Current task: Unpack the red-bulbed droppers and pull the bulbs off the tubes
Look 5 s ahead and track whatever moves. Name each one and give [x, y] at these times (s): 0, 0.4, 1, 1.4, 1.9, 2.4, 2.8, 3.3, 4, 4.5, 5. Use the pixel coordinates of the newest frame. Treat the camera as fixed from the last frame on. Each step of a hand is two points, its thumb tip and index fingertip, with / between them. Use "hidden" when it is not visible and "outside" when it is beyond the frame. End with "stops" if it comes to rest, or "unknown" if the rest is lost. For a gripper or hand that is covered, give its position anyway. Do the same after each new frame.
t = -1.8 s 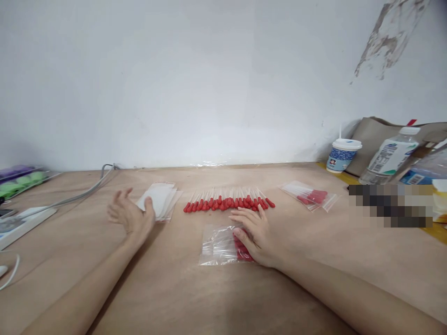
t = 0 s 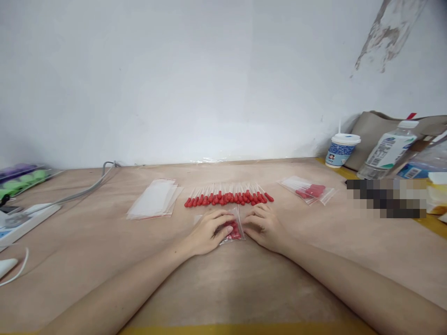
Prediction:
left hand: [232, 227]/[239, 218] [233, 228]/[244, 221] [232, 229]/[244, 224] [230, 227]/[239, 228] [234, 229]/[237, 231] unknown
right hand: [245, 226]/[243, 226] [245, 225]/[243, 228] [245, 228]/[243, 234] [245, 231]/[244, 235] [243, 230]/[239, 236] [243, 231]/[243, 237] [244, 231]/[242, 230] [240, 234]/[235, 222] [234, 231]/[232, 219] [238, 219]/[234, 218] [241, 215]/[238, 211]

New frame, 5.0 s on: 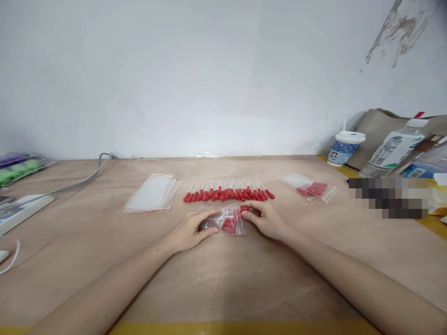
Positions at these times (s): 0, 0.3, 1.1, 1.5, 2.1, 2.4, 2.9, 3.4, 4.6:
bunch of red-bulbed droppers: [235, 212] [253, 196] [242, 190] hidden hidden hidden hidden hidden hidden
bunch of red-bulbed droppers: hidden hidden hidden hidden hidden [230, 220] [235, 216] [271, 191] [270, 184]
right hand: [242, 212]/[239, 207] [265, 187]/[261, 184] [239, 191]/[233, 186] [245, 194]/[244, 192] [235, 237]/[238, 228] [236, 226]/[236, 225] [242, 222]/[242, 213] [284, 181]/[279, 179] [274, 185]/[266, 180]

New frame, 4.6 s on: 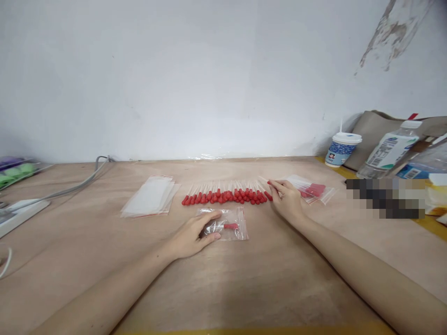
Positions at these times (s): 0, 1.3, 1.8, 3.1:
red-bulbed dropper: [225, 226] [226, 228] [271, 179] hidden
left hand: [218, 235]/[223, 213] [220, 240]/[227, 219] [218, 239]/[220, 222] [219, 229]/[226, 231]
right hand: [273, 187]/[265, 182] [237, 231]/[237, 229] [281, 184]/[283, 183] [245, 235]/[238, 233]

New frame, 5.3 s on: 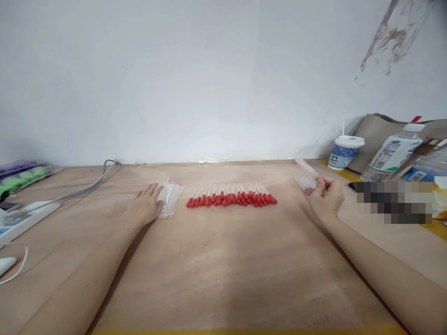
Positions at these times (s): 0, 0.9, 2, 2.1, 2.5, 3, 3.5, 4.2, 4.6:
clear zip bag: hidden [223, 248] [223, 235] stops
left hand: [161, 201]/[162, 189] [200, 204]/[206, 199] [229, 235]/[243, 222] [230, 235]/[242, 223] [230, 235]/[241, 225] [226, 232]/[241, 229] [226, 232]/[238, 230] [231, 235]/[235, 234] [224, 229]/[230, 226]

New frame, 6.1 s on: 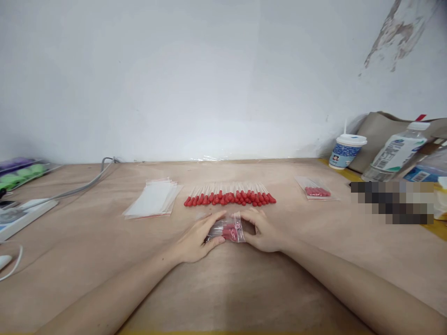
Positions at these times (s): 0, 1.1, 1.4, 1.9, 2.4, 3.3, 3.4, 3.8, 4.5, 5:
red-bulbed dropper: hidden [244, 214] [246, 179] [220, 193] hidden hidden hidden hidden hidden hidden
bunch of red-bulbed droppers: hidden [225, 232] [225, 232] [225, 232] [225, 232] [230, 229] [231, 229] [241, 227] [247, 226] [262, 205]
right hand: [239, 231]/[232, 219] [253, 208]/[254, 203] [255, 177]/[252, 171] [219, 198]/[212, 194] [241, 234]/[239, 227] [240, 238]/[237, 226] [238, 241]/[237, 227] [246, 235]/[245, 227] [257, 232]/[255, 226] [272, 200]/[269, 198]

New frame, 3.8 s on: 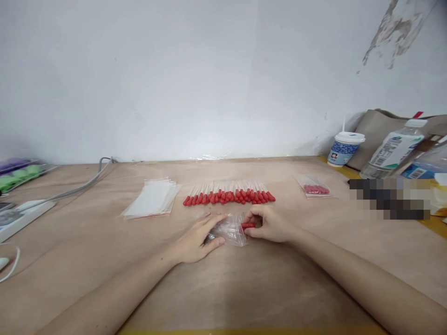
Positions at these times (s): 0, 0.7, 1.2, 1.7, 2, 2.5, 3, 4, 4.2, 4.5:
clear zip bag: [225, 230] [225, 227] [224, 225] [224, 226] [224, 227] [224, 225] [225, 227] [203, 198] [159, 185] [158, 192]
clear zip bag: [315, 187] [315, 187] [315, 187] [315, 187] [315, 187] [315, 187] [315, 187] [307, 182] [309, 182] [248, 202]
bunch of red-bulbed droppers: [240, 226] [247, 225] [261, 204] [219, 184] [210, 191] hidden hidden hidden hidden hidden
right hand: [246, 233]/[244, 226] [257, 230]/[254, 224] [271, 198]/[269, 197] [219, 185]/[215, 184] [203, 197]/[207, 196] [238, 188]/[232, 185] [247, 249]/[232, 230] [310, 189]/[310, 192] [313, 181]/[312, 183] [267, 210]/[263, 210]

